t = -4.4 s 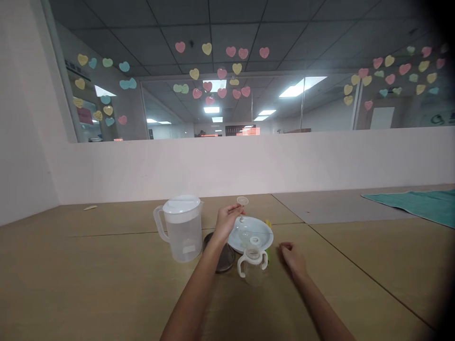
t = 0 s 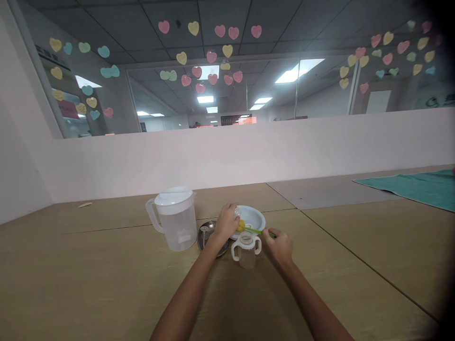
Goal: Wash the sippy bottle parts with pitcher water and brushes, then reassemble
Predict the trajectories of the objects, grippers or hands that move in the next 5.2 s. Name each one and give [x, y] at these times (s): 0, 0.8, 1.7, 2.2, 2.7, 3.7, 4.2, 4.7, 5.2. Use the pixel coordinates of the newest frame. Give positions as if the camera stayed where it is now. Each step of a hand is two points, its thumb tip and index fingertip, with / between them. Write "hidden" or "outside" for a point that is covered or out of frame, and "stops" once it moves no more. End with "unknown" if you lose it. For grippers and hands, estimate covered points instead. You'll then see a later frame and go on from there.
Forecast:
yellow sponge brush with green handle: [252, 230] [255, 222] [254, 216] [256, 212] [261, 208] [260, 207] [262, 205] [261, 206] [250, 220]
clear dome cap: [237, 215] [234, 212] [213, 225] [215, 230] [213, 227] stops
white screw collar lid: [249, 226] [249, 226] [249, 226] [249, 226] [249, 226] [249, 226] [249, 226] [244, 225] [214, 233]
left hand: [237, 216]/[240, 203] [238, 210]/[235, 207] [209, 226]/[214, 219] [215, 219]/[220, 215] [239, 222]/[245, 216] [242, 219]/[239, 223] [241, 221]/[245, 220] [243, 230]/[246, 226] [220, 231]/[218, 222]
right hand: [267, 228]/[266, 236] [278, 225]/[276, 238] [275, 218]/[274, 230] [276, 217]/[274, 227] [281, 214]/[279, 225] [282, 213]/[280, 224] [283, 213]/[281, 223] [282, 214]/[281, 224] [275, 217]/[278, 227]

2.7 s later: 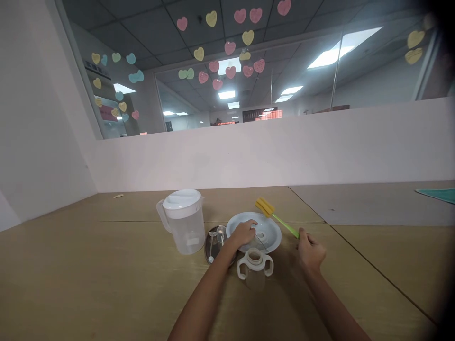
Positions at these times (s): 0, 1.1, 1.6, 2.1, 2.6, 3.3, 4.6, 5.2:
yellow sponge brush with green handle: [277, 219] [276, 217] [278, 216] [277, 217] [263, 231] [278, 224] [280, 222] [284, 224]
white screw collar lid: [260, 237] [260, 237] [260, 237] [257, 234] [221, 241] [231, 235] [225, 221] [224, 246]
left hand: [251, 231]/[258, 225] [254, 227]/[252, 231] [253, 230]/[258, 229] [255, 240]/[259, 236] [227, 240]/[227, 229] [236, 233]/[240, 231] [229, 229]/[228, 227] [224, 249]/[225, 239]
right hand: [303, 230]/[299, 243] [304, 229]/[300, 241] [305, 228]/[301, 239] [304, 229]/[301, 241] [294, 232]/[297, 245] [313, 229]/[309, 238] [314, 233]/[312, 242] [316, 236]/[317, 247]

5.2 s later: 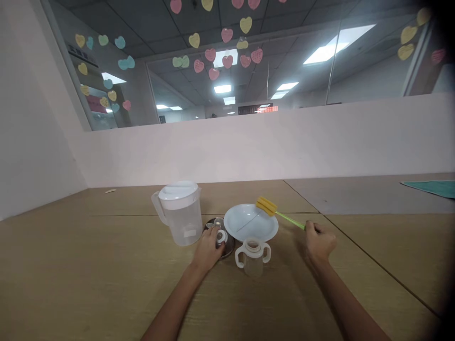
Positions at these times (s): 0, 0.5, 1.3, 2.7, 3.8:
yellow sponge brush with green handle: [279, 214] [276, 214] [263, 206] [254, 235] [277, 233]
clear sippy bottle with white handles: [253, 257] [253, 257] [259, 261] [233, 237] [259, 269]
left hand: [221, 240]/[222, 231] [226, 237]/[223, 225] [266, 279]/[255, 250] [228, 238]/[232, 225] [268, 295]/[262, 255]
right hand: [310, 224]/[311, 235] [308, 222]/[305, 232] [282, 208]/[289, 221] [272, 217]/[283, 232] [281, 233]/[286, 242]

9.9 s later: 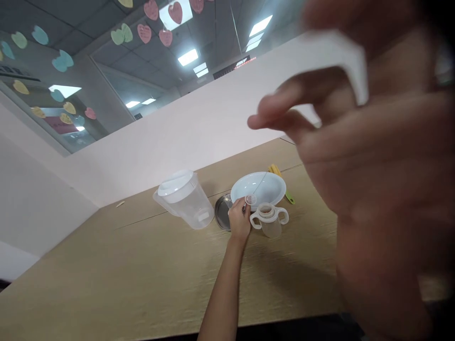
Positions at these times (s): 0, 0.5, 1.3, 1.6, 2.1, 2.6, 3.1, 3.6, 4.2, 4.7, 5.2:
thin wire straw brush: [260, 184] [252, 177] [236, 164] [237, 170] [238, 174] [242, 190] [239, 181] [236, 173] [244, 190] stops

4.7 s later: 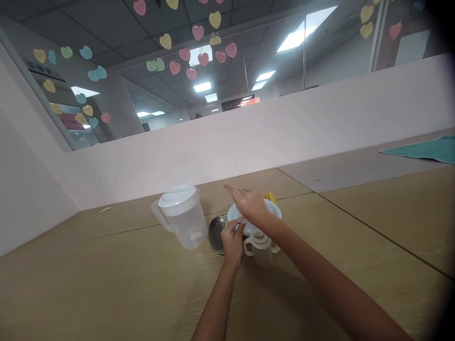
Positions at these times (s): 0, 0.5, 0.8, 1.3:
right hand: [241, 201]/[227, 186] [231, 190]/[231, 184] [231, 193]/[238, 196] [236, 205]/[230, 204]

